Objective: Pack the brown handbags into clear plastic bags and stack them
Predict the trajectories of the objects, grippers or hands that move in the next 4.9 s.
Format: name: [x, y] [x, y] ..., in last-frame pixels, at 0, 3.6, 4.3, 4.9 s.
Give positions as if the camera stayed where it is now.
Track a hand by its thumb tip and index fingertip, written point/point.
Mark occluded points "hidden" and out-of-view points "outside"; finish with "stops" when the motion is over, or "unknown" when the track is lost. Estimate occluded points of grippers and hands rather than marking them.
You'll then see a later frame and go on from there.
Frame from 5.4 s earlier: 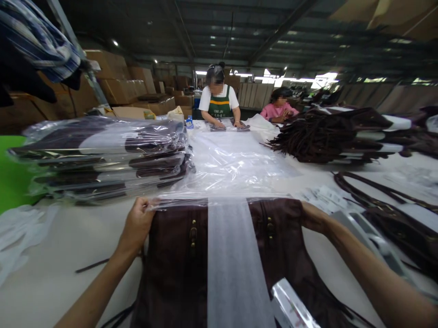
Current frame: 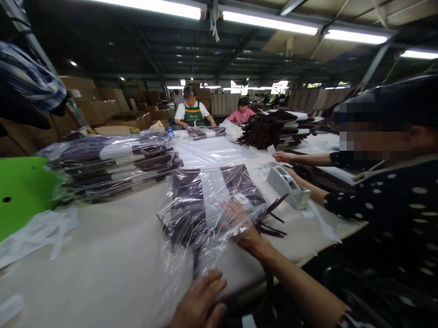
brown handbag with white band: [216, 199] [207, 189] [205, 196] [208, 189]
right hand: [221, 222]/[218, 207] [212, 171]/[213, 168] [199, 210]/[200, 213] [216, 214]/[211, 200]

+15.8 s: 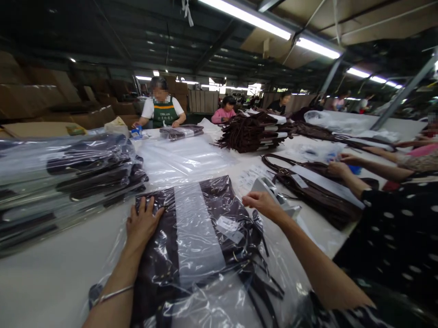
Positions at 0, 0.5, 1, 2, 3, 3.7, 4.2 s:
left hand: [161, 208]/[152, 198] [163, 209]/[154, 199] [166, 208]/[155, 199] [296, 235]/[293, 236] [289, 224]/[287, 222] [286, 224]/[283, 225] [280, 222]/[274, 212]
right hand: [244, 198]/[243, 205] [288, 230]/[299, 233] [284, 217]/[289, 214] [287, 203]/[295, 200] [285, 202]/[291, 198] [285, 204]/[293, 202] [286, 203]/[294, 202]

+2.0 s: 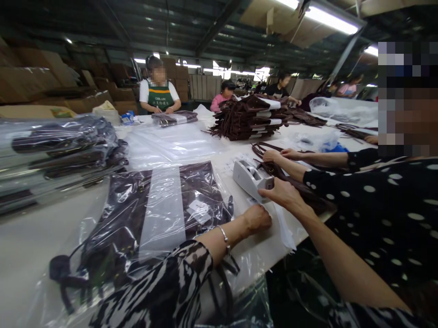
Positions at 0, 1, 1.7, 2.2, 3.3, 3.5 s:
white barcode label: hidden hidden hidden hidden [266, 233] [255, 216]
left hand: [268, 221]/[265, 222] [263, 211]/[263, 209] [258, 210]/[256, 212] [252, 208]/[248, 199] [278, 274]/[274, 268] [270, 246]/[269, 239]

